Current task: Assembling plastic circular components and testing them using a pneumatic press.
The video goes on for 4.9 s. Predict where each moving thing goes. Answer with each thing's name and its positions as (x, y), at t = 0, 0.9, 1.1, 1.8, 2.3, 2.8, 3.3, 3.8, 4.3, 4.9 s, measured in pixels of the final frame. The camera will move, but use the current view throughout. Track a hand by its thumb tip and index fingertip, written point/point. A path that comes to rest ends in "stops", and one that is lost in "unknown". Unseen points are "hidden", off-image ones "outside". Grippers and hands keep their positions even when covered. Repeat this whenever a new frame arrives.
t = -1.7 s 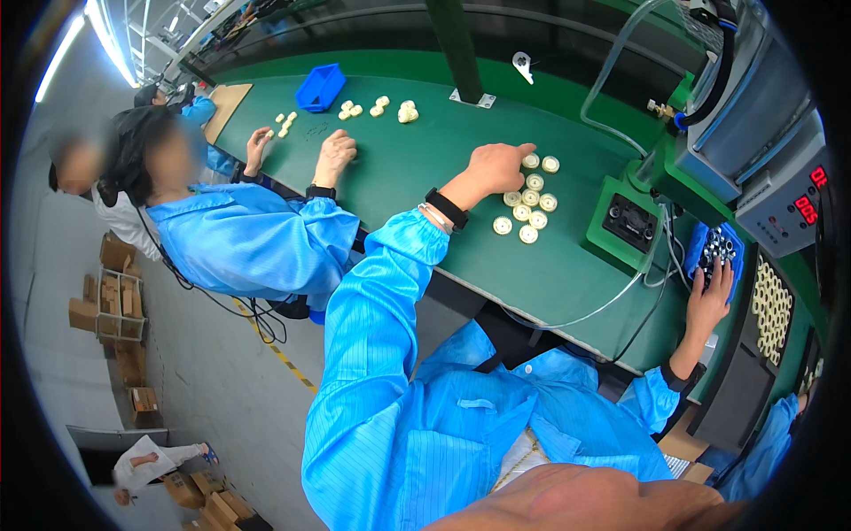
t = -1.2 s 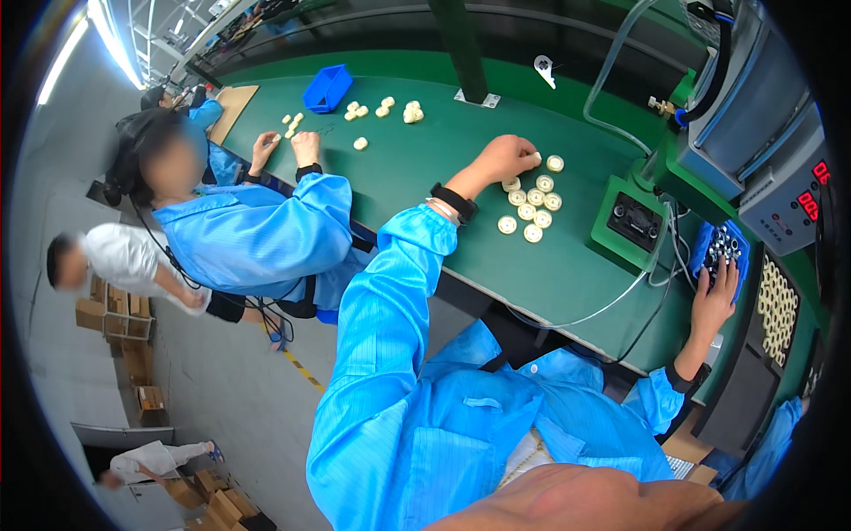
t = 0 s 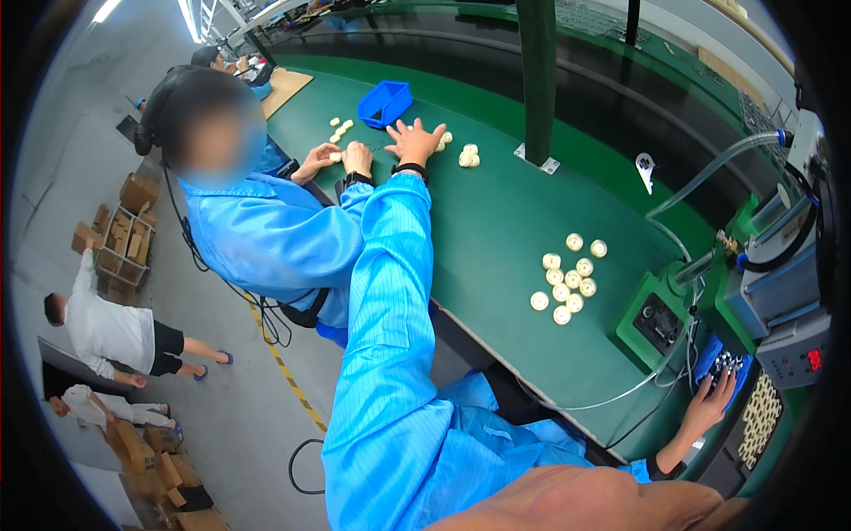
bunch of cream plastic wheels: (445, 145) (526, 189) (558, 215) (558, 232) (558, 232) hidden hidden hidden hidden hidden
cream plastic wheel: (409, 171) (409, 171) (409, 171) (409, 171) (471, 206) (554, 258) (551, 255) (642, 302) (664, 313) (666, 311)
left hand: (446, 131)/(418, 123) (532, 199)/(532, 185) (560, 240)/(564, 217) (458, 150)/(440, 133) (470, 205)/(467, 200) (539, 258)/(542, 242) (544, 261)/(550, 239) (633, 309)/(641, 288) (655, 330)/(666, 309) (505, 267)/(513, 253)
right hand: (714, 382)/(730, 372) (715, 374)/(732, 363) (716, 373)/(732, 363) (714, 375)/(730, 366) (712, 376)/(729, 366) (725, 388)/(742, 377) (728, 381)/(733, 366) (724, 377)/(736, 363) (725, 374)/(730, 369) (738, 381)/(743, 375)

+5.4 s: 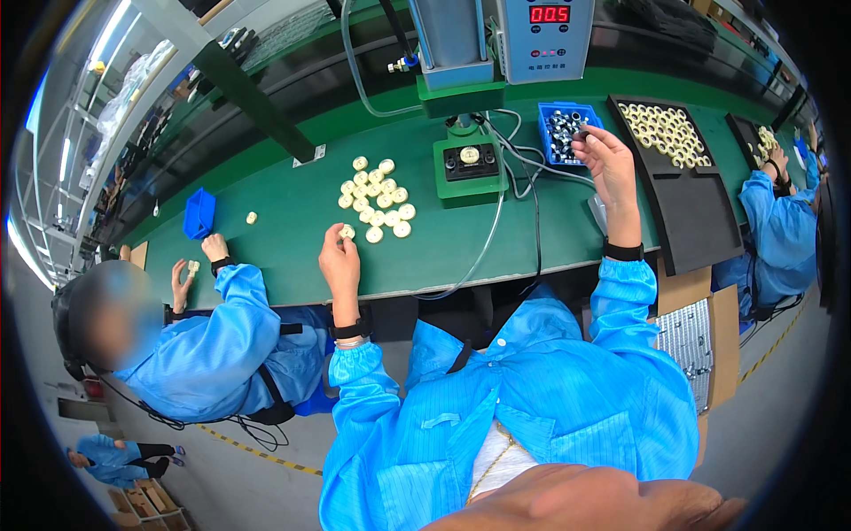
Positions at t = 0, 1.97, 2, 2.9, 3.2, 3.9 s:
right hand: (591, 140)/(584, 130) (495, 146)/(475, 128) (497, 147)/(476, 130) (596, 211)/(623, 187) (597, 210)/(622, 184) (583, 181)/(608, 153)

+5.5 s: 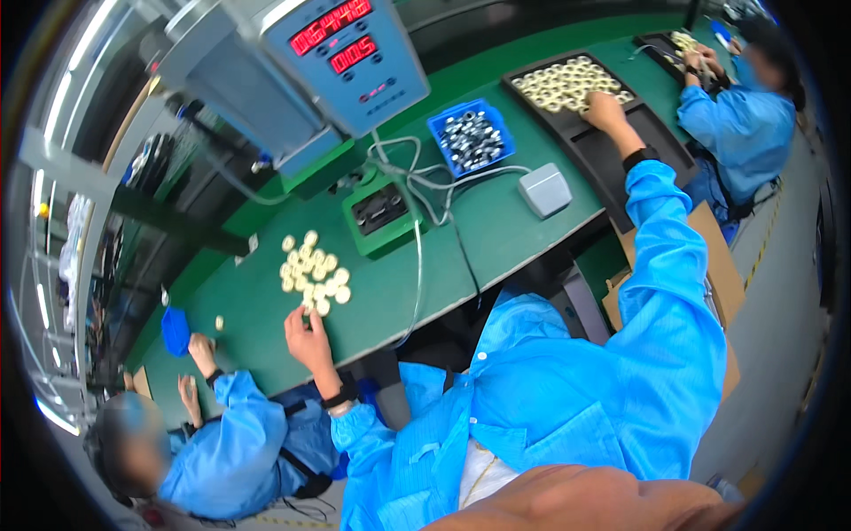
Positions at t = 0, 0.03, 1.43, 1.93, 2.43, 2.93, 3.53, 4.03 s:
cream plastic wheel: (306, 309) (306, 310) (300, 297) (333, 249) (376, 197) stops
small metal bushing: hidden hidden hidden (475, 115) (487, 118) (474, 116) (415, 171) (362, 169)
left hand: (314, 316)/(304, 311) (316, 316)/(305, 312) (308, 305)/(299, 299) (345, 262)/(329, 247) (385, 206)/(373, 193) (386, 208)/(378, 195) (371, 284)/(349, 262) (352, 309)/(330, 298)
right hand: (589, 115)/(590, 107) (589, 115)/(590, 107) (500, 125)/(492, 108) (493, 132)/(482, 129) (499, 128)/(487, 121) (488, 131)/(481, 121) (431, 174)/(417, 165) (375, 177)/(363, 174)

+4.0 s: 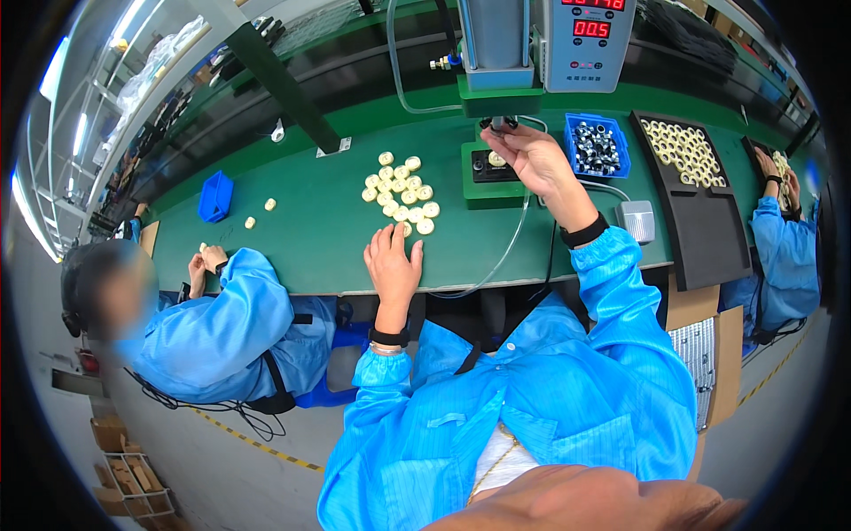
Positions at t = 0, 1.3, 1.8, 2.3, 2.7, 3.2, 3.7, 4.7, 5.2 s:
cream plastic wheel: (496, 158) (496, 158) (496, 158) (491, 126) (585, 132) (687, 167) (688, 166) hidden hidden
cream plastic wheel: (404, 228) (405, 231) (403, 230) (404, 232) (404, 232) (403, 233) (402, 232) (495, 158) (498, 157)
right hand: (506, 137)/(496, 129) (616, 226)/(629, 202) (618, 224)/(635, 198) (479, 145)/(492, 122) (578, 144)/(590, 129) (680, 176)/(689, 161) (688, 172)/(687, 167) (598, 159)/(595, 144) (600, 155)/(596, 144)

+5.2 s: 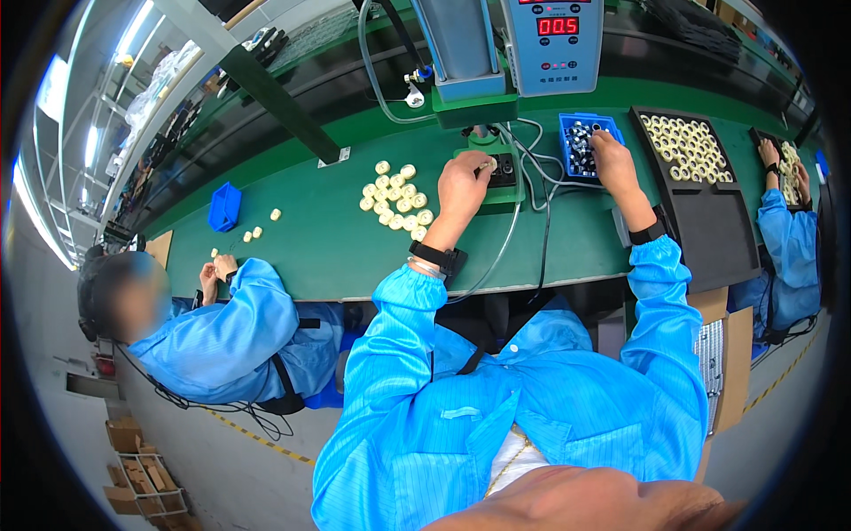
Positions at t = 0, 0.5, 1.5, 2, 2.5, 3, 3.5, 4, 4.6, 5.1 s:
cream plastic wheel: (489, 163) (487, 165) (487, 165) (487, 165) (487, 165) (487, 165) (487, 165) (487, 165) (487, 165) (599, 127)
small metal bushing: (594, 129) (596, 129) (575, 131) (486, 133) hidden hidden hidden hidden hidden hidden
left hand: (492, 173)/(488, 160) (440, 235)/(428, 211) (433, 252)/(427, 234) stops
right hand: (599, 155)/(594, 144) (604, 152)/(599, 131) (582, 136)/(578, 129) (497, 144)/(488, 132) (509, 151)/(492, 124) (624, 198)/(626, 185) (622, 230)/(635, 202) (622, 230)/(633, 203) (502, 162)/(511, 118) (600, 134)/(602, 124)

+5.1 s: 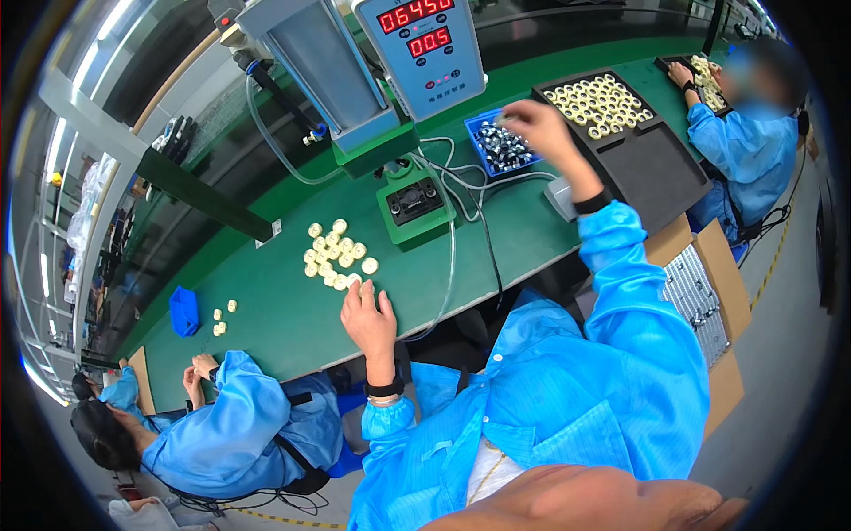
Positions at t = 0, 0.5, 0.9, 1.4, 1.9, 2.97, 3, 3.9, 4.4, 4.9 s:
cream plastic wheel: (503, 121) (584, 126) hidden hidden hidden hidden hidden hidden hidden hidden
cream plastic wheel: (354, 280) (354, 280) (356, 279) (386, 237) (408, 196) stops
small metal bushing: hidden hidden hidden hidden hidden hidden hidden (443, 172) (422, 176) (411, 174)
left hand: (382, 299)/(368, 287) (382, 298)/(369, 285) (380, 296)/(370, 284) (398, 243)/(382, 225) (414, 204)/(407, 192) (371, 292)/(355, 278) stops
right hand: (506, 126)/(505, 116) (586, 133)/(581, 123) (594, 132)/(589, 123) (516, 161)/(507, 148) (504, 178)/(495, 165) (507, 142)/(499, 130) (507, 140)/(500, 129) (451, 177)/(441, 164) (428, 173)/(416, 170) (419, 168)/(408, 170)

